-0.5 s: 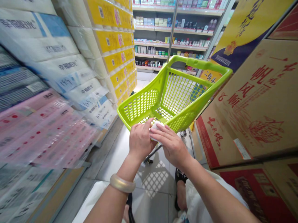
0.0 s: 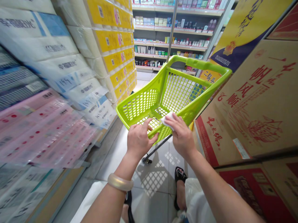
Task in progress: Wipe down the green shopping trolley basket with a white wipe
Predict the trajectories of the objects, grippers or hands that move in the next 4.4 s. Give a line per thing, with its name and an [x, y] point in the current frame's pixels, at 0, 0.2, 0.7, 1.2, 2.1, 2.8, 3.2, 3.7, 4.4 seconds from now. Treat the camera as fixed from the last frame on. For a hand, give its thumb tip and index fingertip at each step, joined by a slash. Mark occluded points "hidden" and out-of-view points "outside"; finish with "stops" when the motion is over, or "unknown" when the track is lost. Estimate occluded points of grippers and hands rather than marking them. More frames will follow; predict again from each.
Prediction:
green shopping trolley: [167, 102] [167, 102] [166, 101] [166, 102] [160, 103] [156, 104] [154, 104] [152, 104] [151, 106]
white wipe: [168, 119] [158, 125] [157, 125] [175, 115] [178, 112] [157, 121] [159, 119] [163, 116] [161, 119]
left hand: [156, 133]/[152, 120] [156, 133]/[152, 121] [154, 132]/[154, 129] [158, 130]/[158, 127] [160, 130]/[153, 134] [155, 132]/[151, 132] [151, 126]/[147, 120] [155, 128]/[153, 123] [152, 130]/[152, 129]
right hand: [171, 129]/[161, 122] [165, 134]/[153, 129] [164, 135]/[152, 130] [178, 124]/[168, 116] [180, 123]/[170, 115] [164, 132]/[151, 126] [165, 130]/[153, 123] [170, 127]/[158, 120] [158, 132]/[149, 123]

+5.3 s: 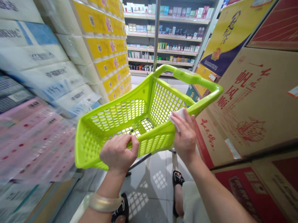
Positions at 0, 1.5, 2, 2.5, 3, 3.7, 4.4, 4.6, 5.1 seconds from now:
green shopping trolley: [141, 119] [140, 119] [138, 121] [136, 122] [137, 122] [136, 122] [135, 123] [133, 123] [131, 127]
white wipe: [179, 116] [158, 124] [160, 123] [167, 119] [180, 114] [158, 126] [194, 114] [173, 121] [188, 117]
left hand: [132, 135]/[131, 144] [151, 136]/[148, 133] [143, 137]/[142, 138] [140, 139]/[139, 141] [141, 140]/[140, 141] [141, 139]/[140, 141] [128, 138]/[130, 143] [124, 138]/[126, 145] [118, 143]/[119, 151]
right hand: [177, 127]/[167, 117] [161, 134]/[150, 127] [167, 133]/[154, 126] [170, 130]/[158, 123] [178, 125]/[168, 117] [161, 136]/[150, 129] [189, 124]/[180, 114] [177, 132]/[163, 123] [194, 125]/[179, 119]

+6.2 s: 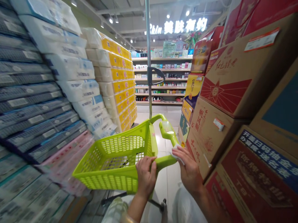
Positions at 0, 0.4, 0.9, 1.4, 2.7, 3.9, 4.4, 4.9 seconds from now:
green shopping trolley: [129, 158] [130, 160] [136, 151] [142, 145] [146, 145] [146, 144] [145, 144] [143, 146]
white wipe: [177, 151] [179, 151] [178, 151] [174, 153] [153, 150] [177, 145] [174, 145] [172, 147]
left hand: [153, 162]/[157, 160] [151, 166]/[156, 165] [142, 167]/[148, 171] [163, 170]/[156, 167] [154, 176]/[148, 172] [149, 176]/[145, 172] [144, 180]/[140, 172] [130, 162]/[129, 151]
right hand: [179, 158]/[171, 153] [182, 154]/[175, 151] [181, 156]/[175, 153] [176, 161]/[169, 155] [155, 149]/[150, 151] [177, 149]/[171, 143] [175, 150]/[168, 144] [173, 152]/[166, 147]

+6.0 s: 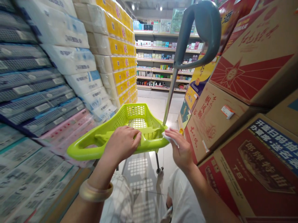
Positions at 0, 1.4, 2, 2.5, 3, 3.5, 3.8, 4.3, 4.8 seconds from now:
green shopping trolley: [135, 129] [138, 132] [139, 133] [142, 132] [140, 132] [140, 132] [138, 132] [135, 133] [135, 132]
white wipe: [168, 135] [166, 146] [156, 151] [169, 149] [167, 149] [163, 140] [154, 139] [149, 144] [151, 145]
left hand: [141, 134]/[139, 139] [138, 138]/[137, 142] [139, 140]/[140, 142] [135, 142]/[137, 141] [162, 144]/[164, 132] [152, 151]/[153, 144] [144, 155]/[145, 143] [141, 158]/[144, 146] [141, 157]/[143, 149]
right hand: [169, 140]/[162, 135] [170, 150]/[163, 149] [159, 157]/[149, 153] [174, 157]/[168, 152] [172, 152]/[165, 149] [165, 141]/[160, 138] [155, 143]/[149, 140] [146, 151]/[150, 133] [148, 154]/[150, 140]

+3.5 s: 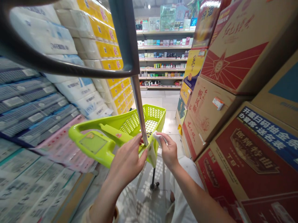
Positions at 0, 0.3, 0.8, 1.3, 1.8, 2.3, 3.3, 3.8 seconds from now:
green shopping trolley: [133, 131] [131, 132] [128, 133] [128, 132] [128, 132] [128, 132] [129, 128] [130, 118]
white wipe: [158, 137] [149, 137] [144, 142] [143, 143] [144, 141] [142, 144] [139, 138] [131, 128]
left hand: [146, 149]/[146, 142] [139, 153]/[139, 141] [136, 156]/[138, 144] [136, 155]/[138, 147] [135, 156]/[138, 145] [136, 156]/[135, 143] [129, 151]/[128, 151] [119, 141]/[118, 129]
right hand: [159, 137]/[154, 136] [150, 140]/[144, 138] [142, 149]/[143, 132] [141, 152]/[141, 137] [139, 154]/[136, 153] [145, 147]/[137, 141] [142, 141]/[133, 137] [135, 134]/[127, 128]

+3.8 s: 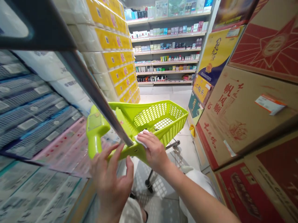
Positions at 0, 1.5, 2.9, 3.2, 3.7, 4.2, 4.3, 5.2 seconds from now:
green shopping trolley: [140, 126] [145, 119] [143, 120] [143, 121] [143, 121] [143, 121] [143, 121] [140, 122]
white wipe: [142, 138] [157, 123] [150, 127] [157, 124] [154, 126] stops
left hand: [127, 159]/[124, 145] [144, 136]/[144, 127] [143, 138]/[145, 128] [143, 138]/[145, 128] [142, 138]/[144, 129] [142, 137]/[143, 130] [144, 137]/[146, 129] [145, 134]/[145, 127]
right hand: [147, 145]/[136, 138] [160, 128]/[153, 122] [154, 133]/[146, 127] [160, 128]/[153, 122] [159, 130]/[150, 124] [156, 132]/[148, 127] [155, 132]/[147, 127] [160, 131]/[151, 125]

